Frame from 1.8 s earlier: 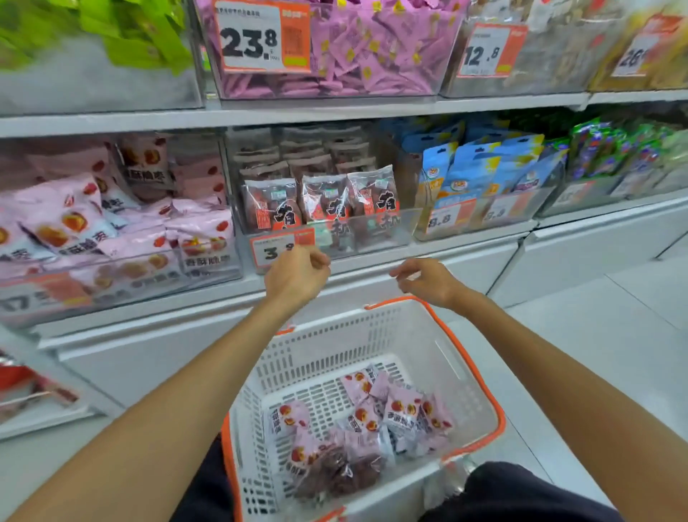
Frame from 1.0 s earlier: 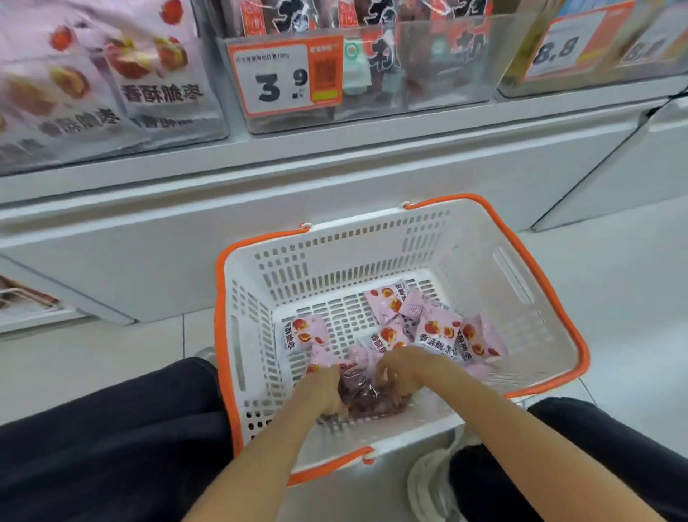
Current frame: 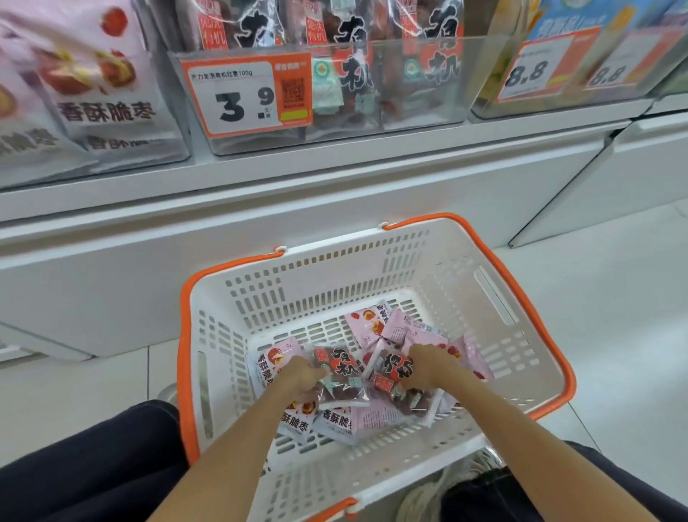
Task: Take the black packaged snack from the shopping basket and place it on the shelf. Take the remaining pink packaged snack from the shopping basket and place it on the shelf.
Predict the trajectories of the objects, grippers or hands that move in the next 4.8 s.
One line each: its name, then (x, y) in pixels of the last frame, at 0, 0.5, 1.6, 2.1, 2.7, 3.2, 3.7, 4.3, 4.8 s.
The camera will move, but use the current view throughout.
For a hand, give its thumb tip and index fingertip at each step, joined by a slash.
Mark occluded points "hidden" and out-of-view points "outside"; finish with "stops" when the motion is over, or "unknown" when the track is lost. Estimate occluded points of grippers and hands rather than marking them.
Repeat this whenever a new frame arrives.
black-labelled clear date packet: (340, 375) (319, 242) outside outside outside outside outside outside outside
black-labelled clear date packet: (400, 377) (443, 251) outside outside outside (410, 1) outside (427, 2) (427, 2)
white basket with orange handles: (365, 366) (365, 366) (365, 366) (365, 366) (365, 366) (365, 366) (365, 366) (365, 366) (341, 369)
left hand: (326, 369)/(318, 376) (300, 274)/(295, 261) (327, 50)/(278, 38) (356, 38)/(293, 15) outside/(299, 8) outside outside (223, 329)/(259, 300) (164, 400)/(179, 372)
right hand: (399, 383)/(410, 366) (434, 266)/(453, 251) outside (426, 29)/outside (424, 19)/(456, 13) (425, 29)/outside (433, 15)/outside (343, 334)/(329, 336) (221, 442)/(220, 419)

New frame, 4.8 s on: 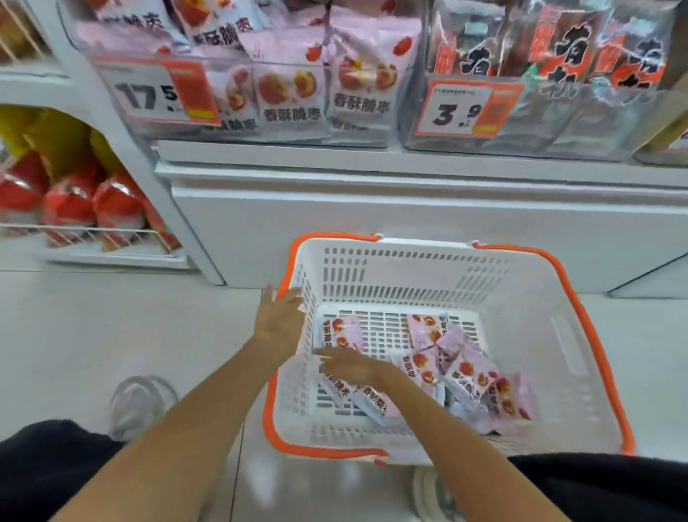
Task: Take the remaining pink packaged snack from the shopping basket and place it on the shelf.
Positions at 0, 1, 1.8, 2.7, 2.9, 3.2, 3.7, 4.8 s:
white basket with orange handles: (441, 353) (306, 355) stops
pink snack packet: (471, 375) (385, 371) (322, 267) (238, 326) (235, 300) (260, 241) (281, 61) hidden
pink snack packet: (339, 385) (339, 385) (339, 385) (266, 348) (293, 318) (282, 238) (289, 17) outside
left hand: (294, 333)/(303, 317) (255, 392)/(246, 375) (297, 274)/(284, 253) (204, 316)/(210, 322) (198, 294)/(201, 292) (227, 226)/(231, 234) outside/(283, 0) outside
right hand: (323, 381)/(319, 366) (369, 376)/(382, 336) (309, 280)/(316, 261) (256, 363)/(284, 341) (282, 329)/(303, 300) (269, 248)/(288, 208) outside outside

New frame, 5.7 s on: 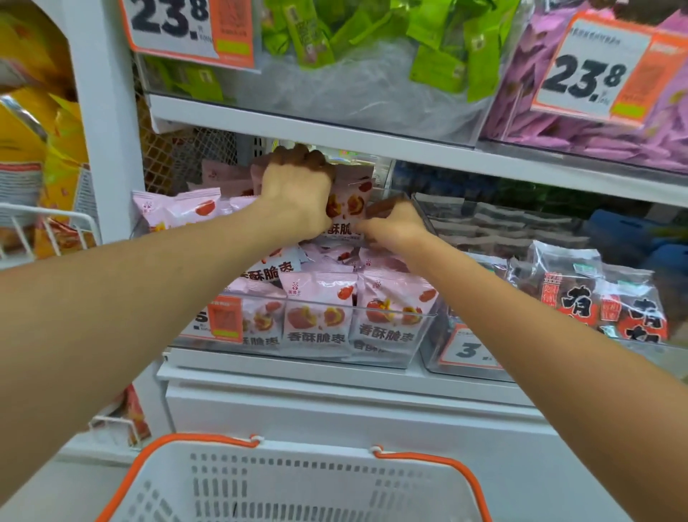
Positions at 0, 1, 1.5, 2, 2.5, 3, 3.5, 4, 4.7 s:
left hand: (330, 213)/(327, 172) outside outside outside outside outside outside outside outside
right hand: (348, 224)/(365, 222) outside outside outside outside outside outside outside outside

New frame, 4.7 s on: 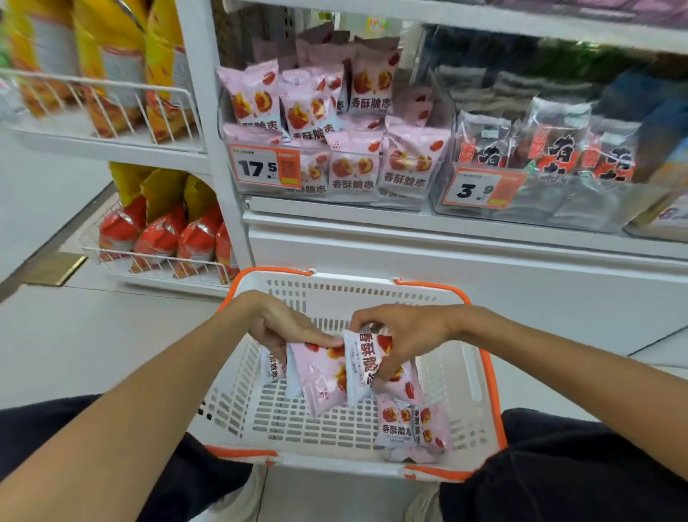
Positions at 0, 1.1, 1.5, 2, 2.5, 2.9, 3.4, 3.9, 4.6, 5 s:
pink snack packet: (320, 375) (340, 306) (370, 259) (385, 67) (406, 30) (396, 11) (385, 33) hidden hidden hidden
pink snack packet: (295, 372) (345, 344) (336, 226) hidden hidden hidden hidden hidden hidden hidden
pink snack packet: (376, 366) (389, 301) (383, 208) (390, 129) (396, 99) (392, 73) (382, 83) (370, 63) (381, 88) (384, 99)
left hand: (343, 340)/(332, 362) (348, 269)/(345, 317) (353, 219)/(365, 244) (370, 91)/(380, 129) (361, 29)/(383, 63) (353, 18)/(358, 49) (364, 105)/(357, 90) (358, 80)/(332, 27) (369, 94)/(348, 79) (371, 80)/(368, 83)
right hand: (368, 383)/(353, 345) (398, 296)/(371, 289) (385, 200)/(373, 196) (383, 141)/(383, 151) (374, 123)/(381, 101) (370, 86)/(388, 55) (366, 95)/(384, 105) (365, 78)/(382, 69) (393, 57)/(403, 78) (394, 89)/(404, 96)

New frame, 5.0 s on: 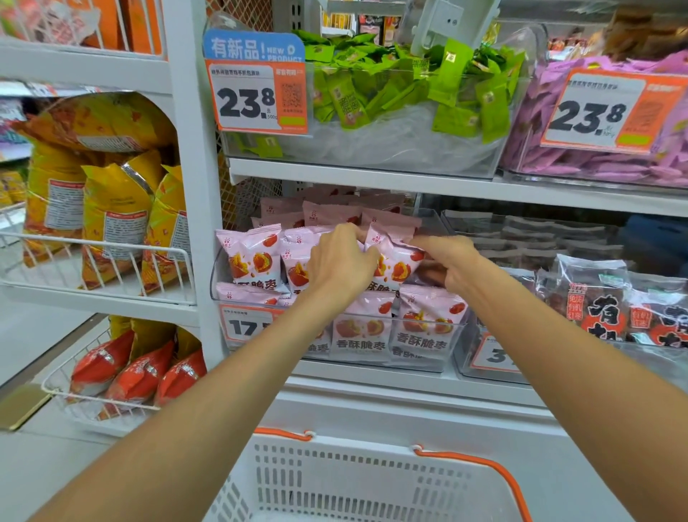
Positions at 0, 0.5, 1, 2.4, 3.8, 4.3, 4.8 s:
left hand: (377, 244)/(374, 246) (366, 258)/(351, 240) (324, 365)/(333, 351) outside outside outside outside
right hand: (401, 247)/(412, 250) (411, 243)/(413, 247) (420, 374)/(409, 374) outside outside outside outside

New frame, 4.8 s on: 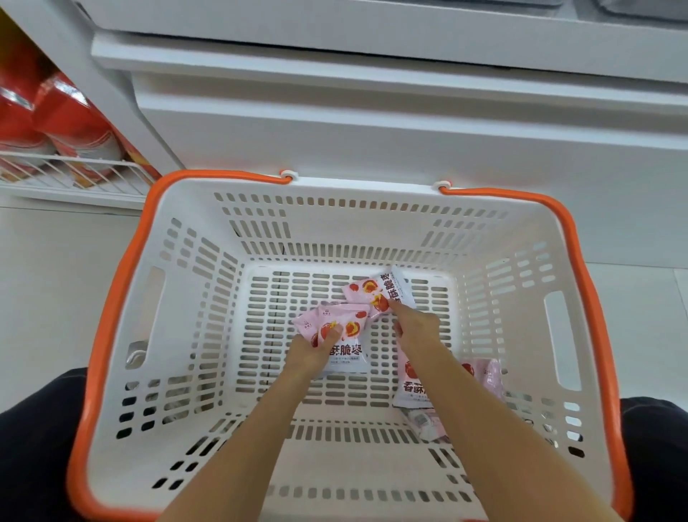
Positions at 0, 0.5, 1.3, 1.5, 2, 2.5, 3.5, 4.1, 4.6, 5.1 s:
pink snack packet: (311, 326) (255, 309) hidden hidden hidden hidden hidden hidden hidden hidden
pink snack packet: (344, 337) (309, 302) hidden hidden hidden hidden hidden hidden hidden hidden
pink snack packet: (380, 292) (425, 287) (474, 421) (460, 196) (596, 49) outside hidden outside outside outside
left hand: (338, 326)/(330, 331) (311, 274)/(295, 296) (298, 76)/(242, 32) (419, 111)/(387, 136) unknown
right hand: (386, 300)/(396, 317) (436, 279)/(420, 281) (550, 443)/(460, 279) unknown

